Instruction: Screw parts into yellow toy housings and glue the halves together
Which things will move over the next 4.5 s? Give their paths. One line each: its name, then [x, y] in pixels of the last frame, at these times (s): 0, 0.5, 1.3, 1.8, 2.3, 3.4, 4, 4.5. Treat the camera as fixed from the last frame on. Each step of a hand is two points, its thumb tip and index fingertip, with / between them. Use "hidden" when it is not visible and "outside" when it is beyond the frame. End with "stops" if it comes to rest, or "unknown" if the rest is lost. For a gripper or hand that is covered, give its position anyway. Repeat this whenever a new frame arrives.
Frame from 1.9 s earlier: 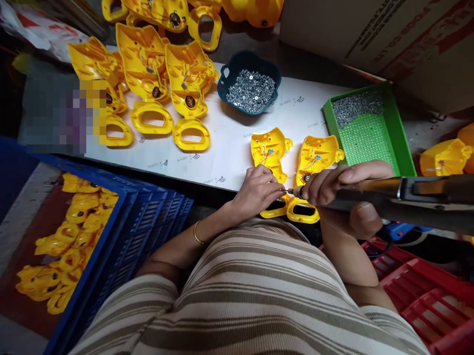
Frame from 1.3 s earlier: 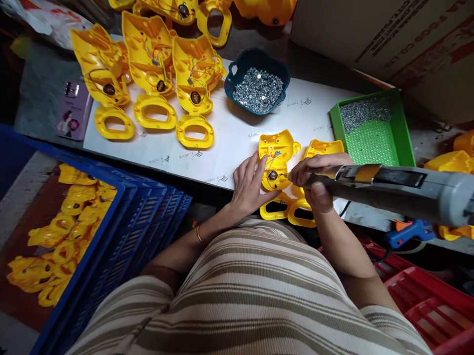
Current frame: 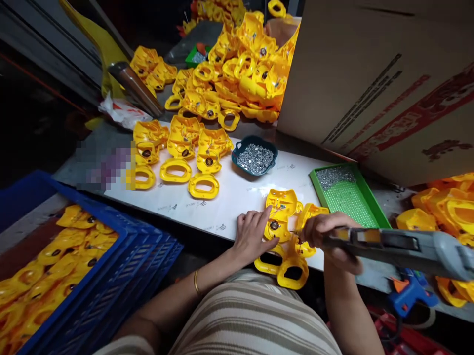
grey electric screwdriver: [400, 248] [442, 285] outside [428, 289] [404, 271] [343, 242] [327, 240] [344, 262]
left hand: [279, 242]/[271, 210] [262, 162]/[263, 163] [285, 220]/[287, 217] [282, 237]/[283, 230] [280, 238]/[285, 221] [275, 240]/[267, 217] [276, 238]/[270, 218] [272, 236]/[270, 220]
right hand: [335, 253]/[322, 231] [330, 261]/[325, 242] [389, 281]/[380, 257] [371, 281]/[364, 257] [355, 267]/[349, 246] [298, 240]/[295, 221] [282, 240]/[284, 230] [300, 270]/[295, 240]

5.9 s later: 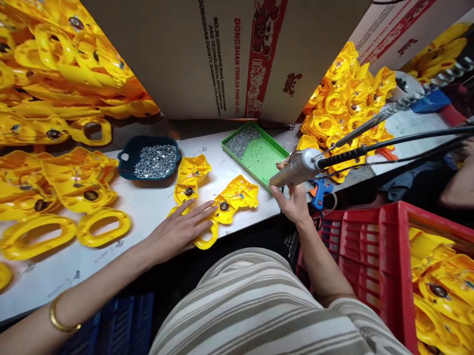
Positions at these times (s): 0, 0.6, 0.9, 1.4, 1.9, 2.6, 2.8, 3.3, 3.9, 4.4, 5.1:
blue hot glue gun: [321, 191] [322, 187] [333, 196] [345, 230] [288, 224] [275, 223] [275, 223] [275, 223] [275, 223] [275, 223] [274, 205]
yellow toy housing half: [226, 205] [220, 212] [220, 210] [210, 218] [213, 223] stops
left hand: [199, 232]/[211, 230] [202, 225]/[209, 208] [207, 226]/[213, 204] [191, 227]/[202, 209] [240, 240]/[232, 204] [244, 227]/[228, 199] [244, 227]/[229, 199] [246, 227]/[232, 199] [246, 227]/[232, 199] [246, 227]/[231, 198] [245, 228]/[227, 198]
right hand: [272, 191]/[276, 177] [313, 191]/[327, 192] [331, 202]/[333, 203] [352, 243]/[336, 226] [279, 244]/[276, 236] [269, 238]/[267, 239] [269, 238]/[268, 240] [270, 239]/[272, 243] [270, 239]/[279, 248] [270, 238]/[279, 246] [265, 222]/[263, 221]

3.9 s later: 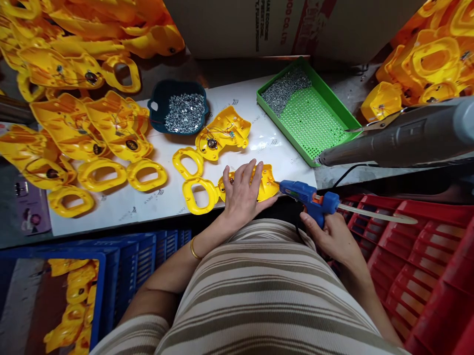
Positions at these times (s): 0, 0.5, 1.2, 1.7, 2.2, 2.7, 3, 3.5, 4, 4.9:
blue hot glue gun: [310, 198] [311, 198] [316, 178] [285, 145] [281, 143] [281, 145] [282, 143] [282, 142] [281, 142] [277, 143]
yellow toy housing half: [216, 140] [216, 140] [216, 140] [224, 135] [224, 142] stops
left hand: [275, 197]/[262, 164] [274, 196]/[261, 164] [273, 198]/[256, 163] [249, 143]/[226, 108] [249, 153]/[236, 115] stops
right hand: [302, 215]/[310, 225] [302, 214]/[309, 223] [300, 196]/[296, 195] [276, 161]/[278, 158] [276, 160]/[277, 161] [276, 161]/[281, 171] [277, 160]/[286, 173] [278, 158]/[291, 173] [276, 159]/[290, 176] [272, 159]/[282, 172]

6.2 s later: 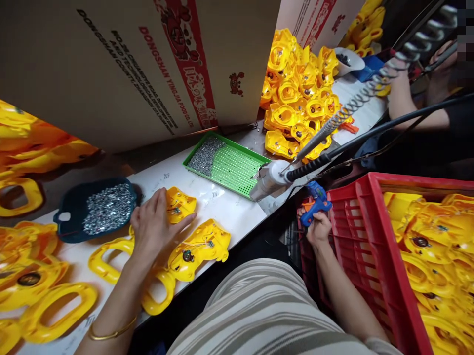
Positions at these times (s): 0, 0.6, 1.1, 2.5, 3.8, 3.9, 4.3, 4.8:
blue hot glue gun: [316, 201] [295, 195] stops
yellow toy housing half: [190, 254] [190, 254] [190, 260] [196, 256] [189, 266] [188, 266] [193, 277] [188, 265]
left hand: [193, 214]/[169, 184] [190, 236]/[168, 214] [193, 260]/[178, 249] [217, 241]/[220, 243] [206, 256]/[209, 251] [205, 256]/[206, 250] [208, 247]/[211, 239] [147, 244]/[145, 237]
right hand: [314, 214]/[307, 209] [296, 190]/[301, 192] [194, 248]/[194, 242] [232, 233]/[230, 226] [215, 249]/[213, 247] [214, 251]/[212, 248] [212, 253]/[212, 250] [201, 230]/[198, 225]

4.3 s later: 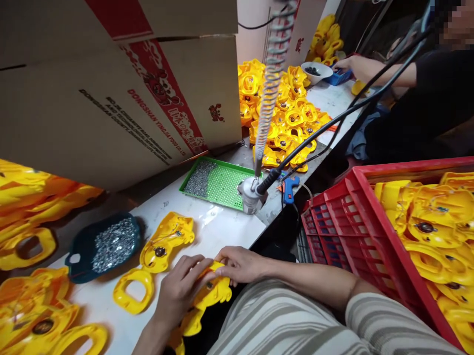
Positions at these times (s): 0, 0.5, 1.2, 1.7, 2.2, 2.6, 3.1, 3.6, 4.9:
yellow toy housing half: [161, 249] [161, 251] [167, 254] [174, 245] [174, 247] [176, 247] [174, 246] [173, 247] [169, 294]
yellow toy housing half: [201, 299] [196, 287] [196, 287] [196, 287] [196, 287] [196, 287] [196, 287] [196, 287] [198, 312]
left hand: [212, 265]/[214, 257] [154, 269]/[152, 262] [160, 266]/[153, 256] [173, 238]/[175, 229] [191, 224]/[190, 222] [189, 227]/[189, 228] [192, 225]/[193, 228] [188, 224]/[191, 228] [195, 278]/[195, 261]
right hand: [216, 271]/[217, 268] [202, 249]/[200, 245] [159, 235]/[160, 235] [190, 222]/[193, 221] [186, 221]/[196, 223] [197, 218]/[197, 216] [197, 226]/[195, 226] [187, 225]/[192, 227] [191, 283]/[184, 275]

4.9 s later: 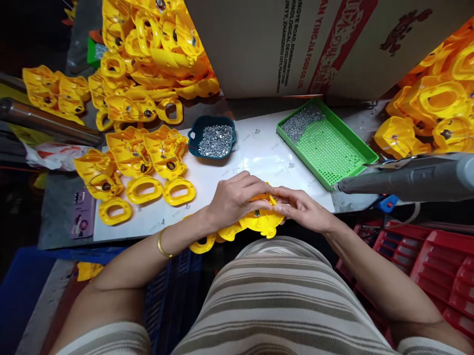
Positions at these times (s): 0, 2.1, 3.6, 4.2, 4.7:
yellow toy housing half: [170, 161] hidden [171, 180] [228, 190] [233, 190]
yellow toy housing half: hidden hidden [192, 197] [272, 182] [279, 182]
left hand: [276, 206]/[273, 192] outside [180, 204]/[181, 200] [223, 212]/[225, 208] [230, 208]/[230, 204]
right hand: [273, 208]/[260, 196] [297, 190]/[291, 186] [204, 205]/[198, 199] [291, 209]/[285, 197] [289, 180]/[292, 176]

